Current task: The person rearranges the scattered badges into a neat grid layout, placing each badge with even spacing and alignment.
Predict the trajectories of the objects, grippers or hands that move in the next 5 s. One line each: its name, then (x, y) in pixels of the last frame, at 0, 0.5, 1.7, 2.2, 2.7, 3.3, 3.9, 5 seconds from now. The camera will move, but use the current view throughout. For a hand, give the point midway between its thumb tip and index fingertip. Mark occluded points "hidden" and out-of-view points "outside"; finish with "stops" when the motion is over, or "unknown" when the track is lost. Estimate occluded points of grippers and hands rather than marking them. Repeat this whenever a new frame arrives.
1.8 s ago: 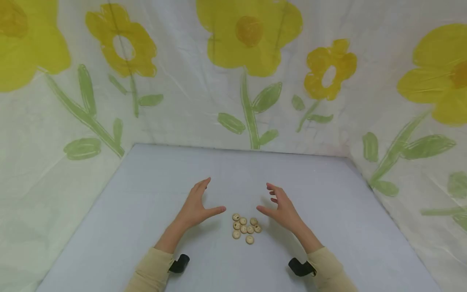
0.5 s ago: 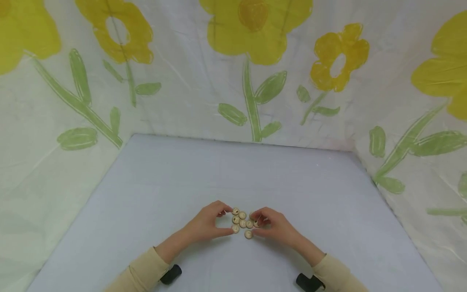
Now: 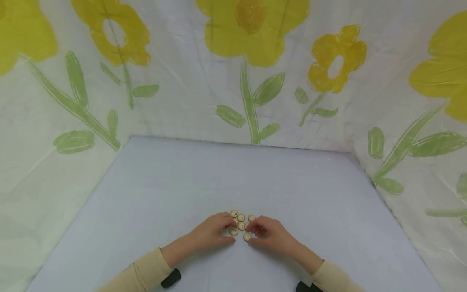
round wooden badge: (247, 237) (247, 237) (247, 237) (247, 237) (248, 224) (240, 197) (236, 184) (226, 167)
right hand: (246, 235) (245, 238) (244, 238) (244, 239) (246, 225) (238, 198) (233, 185) (224, 167)

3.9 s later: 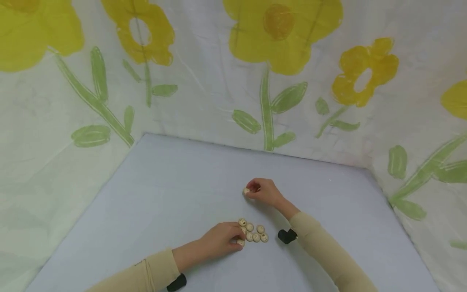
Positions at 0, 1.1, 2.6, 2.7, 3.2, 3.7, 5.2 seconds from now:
round wooden badge: (247, 191) (237, 172) (232, 162) stops
right hand: (244, 192) (235, 172) (229, 161) (229, 161) (230, 161) (231, 163) (242, 180)

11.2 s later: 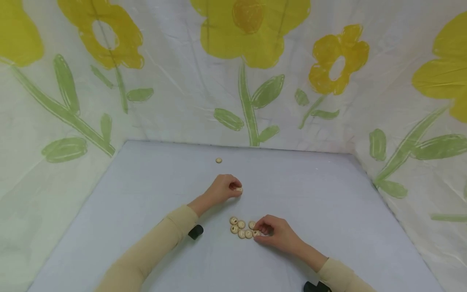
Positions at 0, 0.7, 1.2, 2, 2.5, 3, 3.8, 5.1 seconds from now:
round wooden badge: (239, 190) (243, 175) (242, 168) (241, 164) stops
left hand: (238, 190) (242, 176) (240, 169) (239, 164) (238, 163) (238, 163) (239, 162) (238, 172)

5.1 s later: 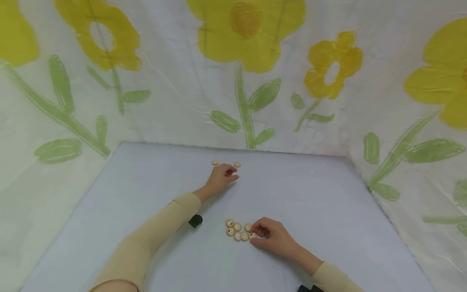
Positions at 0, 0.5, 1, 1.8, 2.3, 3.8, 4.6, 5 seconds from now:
round wooden badge with dark mark: (252, 236) (252, 236) (252, 236) (252, 236) (252, 236) (251, 236) (252, 224) (251, 210)
left hand: (234, 174) (234, 187) (233, 201) (229, 228) (229, 231) stops
right hand: (249, 236) (248, 236) (248, 236) (247, 236) (248, 236) (247, 237) (248, 225) (248, 211)

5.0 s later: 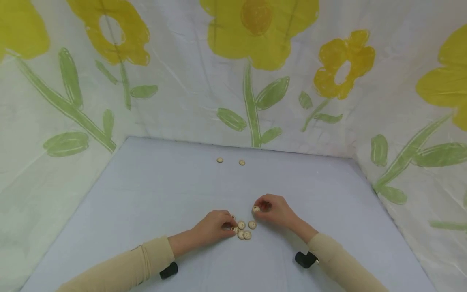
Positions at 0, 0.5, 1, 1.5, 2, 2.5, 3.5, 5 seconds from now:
round wooden badge with dark mark: (256, 209) (258, 194) (259, 185) (260, 179) (261, 174) (262, 168) stops
right hand: (252, 210) (254, 196) (255, 185) (256, 179) (258, 174) (259, 169) (260, 166) (261, 177)

